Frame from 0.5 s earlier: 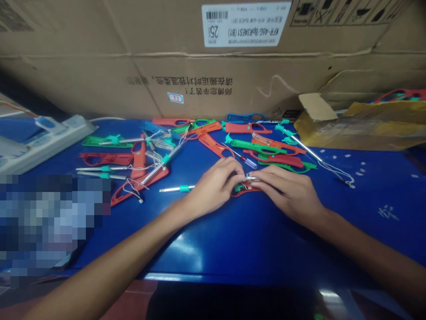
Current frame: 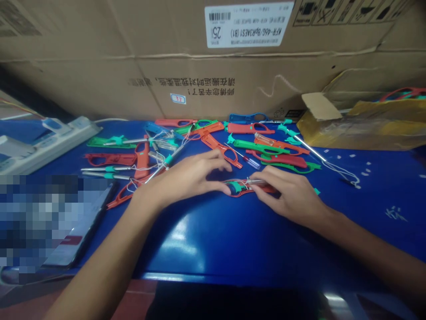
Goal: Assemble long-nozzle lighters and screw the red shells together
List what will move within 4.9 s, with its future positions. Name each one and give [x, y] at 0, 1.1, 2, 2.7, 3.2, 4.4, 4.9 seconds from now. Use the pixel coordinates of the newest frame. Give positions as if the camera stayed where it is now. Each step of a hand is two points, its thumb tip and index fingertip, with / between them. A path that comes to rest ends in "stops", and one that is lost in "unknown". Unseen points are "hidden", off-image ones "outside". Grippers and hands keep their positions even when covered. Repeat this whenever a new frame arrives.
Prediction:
left hand: [232, 192]/[232, 174] [233, 196]/[229, 185] [234, 191]/[234, 186] [235, 192]/[232, 183] stops
right hand: [255, 186]/[251, 181] [257, 184]/[253, 176] [262, 184]/[258, 182] [263, 187]/[256, 183] [265, 187]/[254, 184] [265, 189]/[250, 186] [284, 181]/[269, 178]

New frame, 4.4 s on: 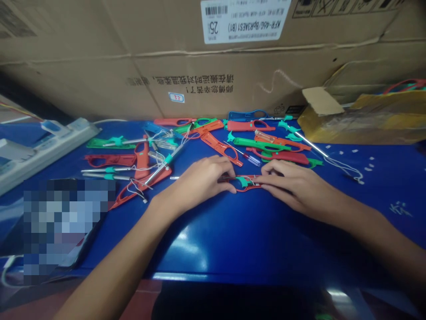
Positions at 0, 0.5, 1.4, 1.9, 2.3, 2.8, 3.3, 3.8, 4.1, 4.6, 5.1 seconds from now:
left hand: [235, 192]/[232, 181] [235, 191]/[231, 181] [237, 191]/[233, 181] [237, 192]/[233, 182] [237, 190]/[233, 182] [237, 191]/[234, 182] [238, 192]/[234, 182] [237, 190]/[234, 182] [240, 194]/[236, 184] [239, 193]/[236, 181] [233, 182]/[233, 180]
right hand: [266, 186]/[251, 184] [286, 178]/[269, 175] [279, 179]/[267, 177] [273, 180]/[261, 179] [272, 180]/[249, 180] [270, 181]/[252, 181] [275, 181]/[251, 181] [267, 190]/[252, 180] [266, 189]/[254, 186] [273, 186]/[260, 184] [266, 190]/[255, 177]

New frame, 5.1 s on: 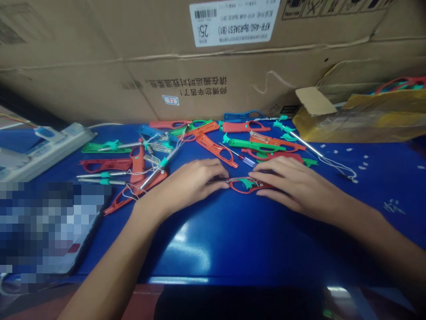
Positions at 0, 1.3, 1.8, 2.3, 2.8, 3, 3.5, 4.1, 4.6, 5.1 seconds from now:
red lighter body with long metal nozzle: [254, 184] [255, 187] [257, 188] [249, 193] [254, 192] stops
red shell half with slot: [214, 148] [214, 148] [214, 148] [213, 155] [219, 146] [232, 151] [258, 160] [249, 170] [248, 169] [250, 176]
red shell half: [203, 130] [203, 130] [203, 130] [203, 130] [203, 130] [203, 129] [203, 129] [213, 137] [215, 158] [212, 160]
red cover shell with green switch: [135, 191] [135, 191] [135, 191] [135, 191] [135, 191] [135, 191] [135, 191] [135, 191] [135, 191] [149, 182]
left hand: [228, 185]/[229, 182] [231, 187]/[238, 184] [237, 190]/[237, 187] [221, 168]/[223, 165] [211, 132]/[215, 134] [213, 135]/[215, 137] [209, 151]/[207, 144] [203, 146]/[209, 140] [209, 141]/[208, 139] [156, 189]/[156, 183]
right hand: [261, 192]/[250, 179] [250, 198]/[245, 185] [249, 202]/[248, 186] [250, 201]/[240, 184] [259, 181]/[254, 149] [254, 185]/[253, 147] [272, 167]/[257, 157] [267, 173]/[254, 160] [267, 168]/[256, 161] [267, 165]/[260, 163]

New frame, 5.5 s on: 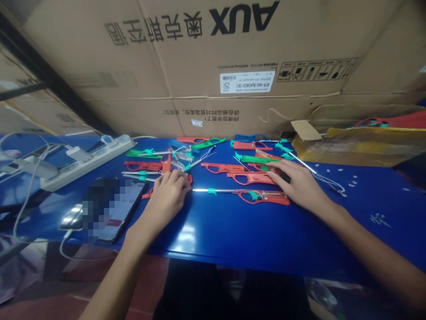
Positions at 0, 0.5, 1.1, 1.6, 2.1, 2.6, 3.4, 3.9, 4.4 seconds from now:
red cover shell with green switch: [180, 180] [197, 174] [259, 168] [259, 179] [275, 182] [262, 195] [261, 195] [262, 195] [258, 195]
left hand: [186, 186]/[187, 187] [194, 180]/[194, 183] [249, 175]/[249, 164] [246, 178]/[249, 173] [237, 195]/[237, 190] [234, 196]/[235, 189] [234, 193]/[232, 193] [234, 193]/[233, 193] [230, 191]/[228, 196]
right hand: [270, 172]/[264, 167] [269, 175]/[263, 158] [281, 162]/[274, 161] [272, 185]/[263, 172] [284, 190]/[277, 179] [275, 202]/[267, 195] [271, 202]/[268, 194] [271, 205]/[268, 195] [268, 202]/[270, 199]

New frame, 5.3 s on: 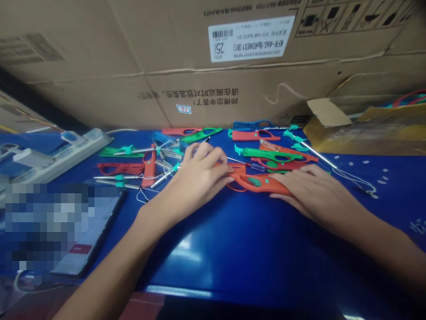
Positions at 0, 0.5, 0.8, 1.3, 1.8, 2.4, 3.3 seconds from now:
red lighter body with long metal nozzle: [258, 185] [258, 193] [259, 191] [282, 166] [280, 182] [284, 190] [287, 202]
red cover shell with green switch: [265, 182] [262, 192] [263, 192] [285, 168] [285, 184] [289, 191] [292, 203]
green nozzle collar: hidden [192, 171] [194, 175] [240, 123] [223, 153] [262, 185] [267, 196]
left hand: [233, 179]/[232, 172] [235, 187]/[250, 188] [240, 188]/[251, 189] [257, 183]/[252, 177] [231, 157]/[236, 134] [271, 196]/[278, 187] [270, 206]/[278, 197]
right hand: [275, 194]/[270, 180] [272, 204]/[263, 190] [268, 197]/[264, 182] [275, 181]/[292, 199] [276, 194]/[279, 197] [274, 197]/[265, 178] [277, 203]/[271, 197]

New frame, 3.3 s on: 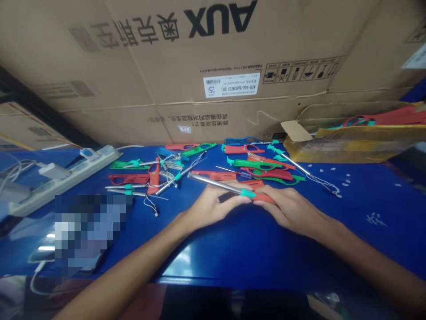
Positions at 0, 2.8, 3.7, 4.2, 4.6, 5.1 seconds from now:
red lighter body with long metal nozzle: [266, 200] [222, 183] [209, 178] [215, 178] stops
red cover shell with green switch: [267, 199] [223, 187] [211, 180] [216, 180] stops
green nozzle collar: [248, 194] [211, 151] [188, 152] [198, 149] [202, 146] [205, 146]
left hand: [250, 201]/[256, 194] [230, 170]/[236, 182] [211, 163]/[221, 167] [220, 169]/[226, 173] [224, 170]/[227, 167] [221, 164]/[229, 168]
right hand: [257, 200]/[255, 197] [316, 175]/[309, 169] [227, 200]/[227, 199] [227, 203]/[235, 196] [228, 216]/[233, 203] [309, 185]/[327, 188]

